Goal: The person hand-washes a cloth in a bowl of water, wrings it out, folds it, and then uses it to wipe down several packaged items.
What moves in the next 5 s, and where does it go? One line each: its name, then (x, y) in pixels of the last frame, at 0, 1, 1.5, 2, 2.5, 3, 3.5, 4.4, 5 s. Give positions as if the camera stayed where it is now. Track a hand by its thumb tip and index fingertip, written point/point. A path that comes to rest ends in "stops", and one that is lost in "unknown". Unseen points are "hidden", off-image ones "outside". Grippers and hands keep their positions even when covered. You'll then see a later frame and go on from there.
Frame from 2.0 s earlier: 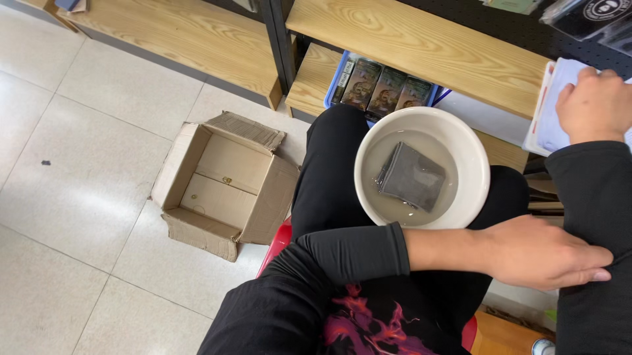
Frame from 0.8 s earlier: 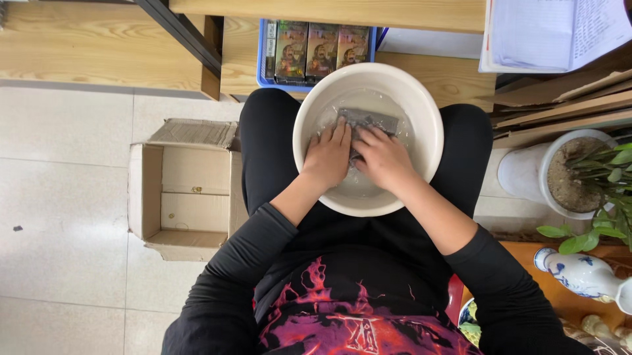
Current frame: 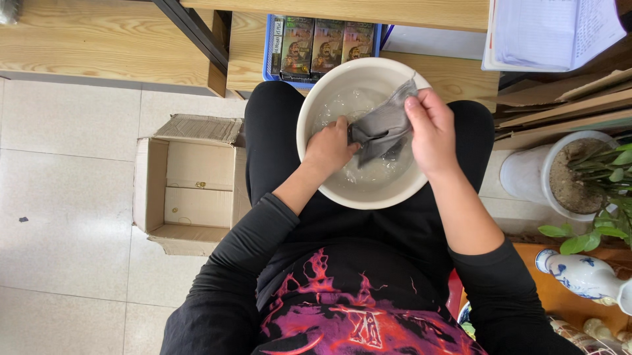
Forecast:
gray cloth: (381, 128) (363, 144) (365, 146) (359, 144) (363, 135) (366, 132) (362, 155) (366, 139) (363, 136)
left hand: (355, 148)/(342, 130) (342, 138)/(340, 120) (369, 109)/(363, 119) (357, 98)/(361, 111) (354, 126)/(340, 93) (344, 116)/(341, 116) (360, 103)/(366, 115) (343, 123)/(340, 116) (351, 122)/(340, 117)
right hand: (409, 99)/(406, 113) (379, 145)/(382, 125) (377, 100)/(373, 108) (364, 113)/(356, 123) (378, 130)/(386, 104) (386, 117)/(391, 117) (368, 110)/(365, 125) (383, 127)/(391, 123) (373, 132)/(377, 117)

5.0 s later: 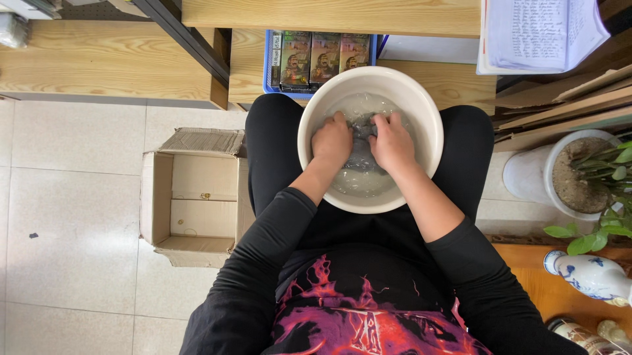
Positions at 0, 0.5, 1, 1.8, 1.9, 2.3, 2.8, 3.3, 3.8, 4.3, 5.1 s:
gray cloth: (362, 143) (370, 142) (361, 153) (362, 156) (367, 152) (365, 141) (361, 155) (365, 141) (367, 140) (363, 151) (364, 135)
left hand: (350, 130)/(339, 125) (363, 119)/(360, 127) (358, 112)/(365, 122) (353, 118)/(363, 125) (365, 127)/(369, 137) (363, 127)/(364, 126) (359, 115)/(362, 127) (339, 127)/(334, 115) (364, 115)/(366, 128) (360, 112)/(368, 129) (341, 129)/(340, 114)
right hand: (372, 139)/(375, 124) (385, 109)/(382, 117) (365, 124)/(359, 138) (367, 121)/(361, 137) (379, 113)/(373, 128) (367, 123)/(369, 124) (365, 121)/(364, 135) (382, 135)/(390, 128) (382, 107)/(374, 117) (365, 121)/(361, 141) (383, 135)/(383, 114)

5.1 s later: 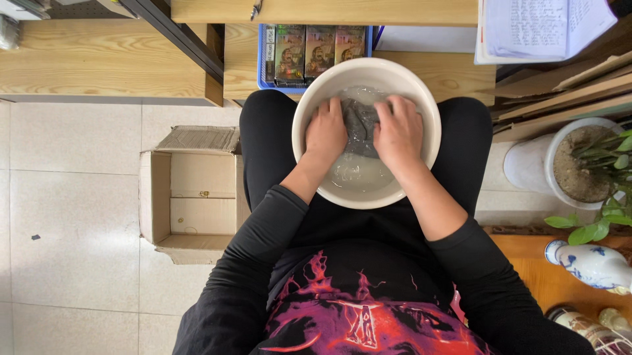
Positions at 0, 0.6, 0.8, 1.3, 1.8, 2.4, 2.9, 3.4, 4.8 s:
gray cloth: (359, 128) (360, 130) (363, 126) (360, 154) (353, 146) (363, 130) (358, 125) (354, 122) (363, 124)
left hand: (337, 123)/(334, 107) (340, 125)/(334, 117) (345, 104)/(347, 112) (359, 114)/(369, 125) (351, 100)/(360, 111) (355, 117)/(338, 109) (340, 103)/(338, 108) (341, 96)/(353, 111) (340, 102)/(345, 110)
right hand: (379, 128)/(378, 106) (374, 115)/(382, 119) (384, 101)/(378, 108) (367, 102)/(367, 120) (361, 107)/(355, 125) (368, 128)/(373, 111) (370, 118)/(377, 114) (352, 114)/(355, 133) (390, 95)/(382, 96)

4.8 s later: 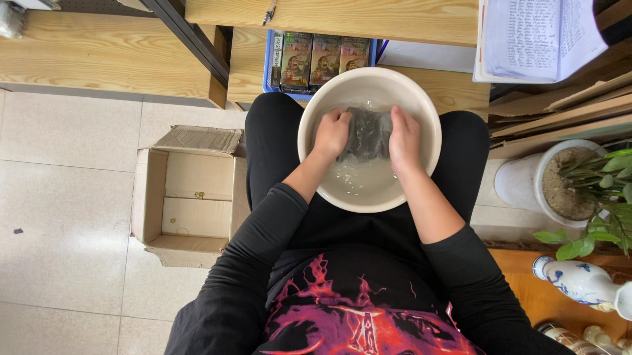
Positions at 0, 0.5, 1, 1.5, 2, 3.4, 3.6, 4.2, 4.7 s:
gray cloth: (366, 134) (362, 158) (359, 146) (365, 148) (364, 146) (364, 130) (357, 136) (378, 129) (362, 143)
left hand: (344, 113)/(348, 120) (366, 121)/(374, 143) (356, 112)/(364, 125) (363, 108)/(363, 123) (344, 144)/(339, 140) (355, 116)/(364, 130) (348, 104)/(351, 112) (341, 142)/(339, 131) (345, 125)/(347, 121)
right hand: (394, 108)/(386, 109) (371, 105)/(366, 120) (366, 125)/(356, 141) (376, 124)/(380, 138) (379, 147)/(387, 140) (363, 122)/(360, 140) (367, 128)/(369, 145) (355, 148)/(357, 139) (378, 129)/(375, 127)

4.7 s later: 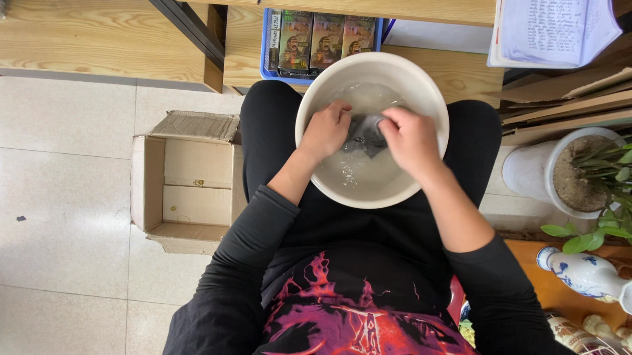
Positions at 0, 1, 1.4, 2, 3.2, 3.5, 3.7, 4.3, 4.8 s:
gray cloth: (364, 134) (362, 149) (361, 149) (365, 160) (369, 154) (374, 137) (386, 131) (364, 143) (366, 137)
left hand: (346, 114)/(349, 109) (349, 134)/(345, 123) (348, 140)/(345, 119) (346, 155)/(348, 129) (354, 143)/(356, 112) (370, 138)/(365, 105) (364, 132)/(373, 106) (348, 122)/(369, 102) (355, 157)/(360, 122)
right hand: (382, 120)/(379, 117) (368, 128)/(373, 132) (373, 137)/(378, 128) (382, 150)/(388, 146) (380, 122)/(384, 127) (410, 102)/(411, 122) (434, 96)/(432, 119) (375, 116)/(376, 126) (369, 136)/(372, 135)

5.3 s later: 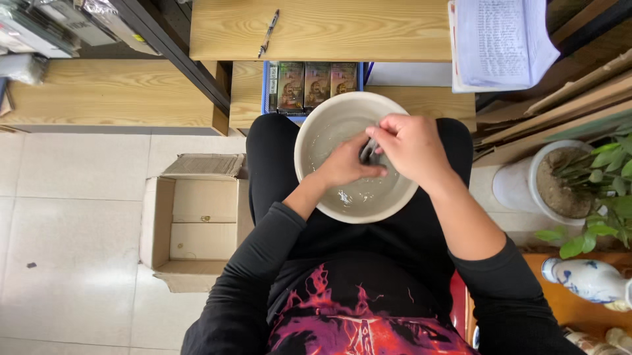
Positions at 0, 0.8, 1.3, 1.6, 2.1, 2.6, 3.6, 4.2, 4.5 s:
gray cloth: (369, 149) (383, 120) (375, 125) (360, 121) (357, 133) (355, 147) hidden hidden (356, 134)
left hand: (386, 177)/(381, 143) (356, 120)/(365, 106) (359, 130)/(392, 114) (347, 121)/(365, 102) (364, 161)/(367, 118) (359, 130)/(353, 120) (346, 131)/(348, 132) (352, 148)/(349, 139) (348, 145)/(349, 124)
right hand: (371, 133)/(373, 140) (424, 135)/(425, 142) (352, 154)/(384, 105) (365, 146)/(365, 144) (366, 136)/(364, 143) (348, 152)/(342, 139) (351, 158)/(359, 151) (362, 128)/(364, 123) (363, 145)/(371, 141)

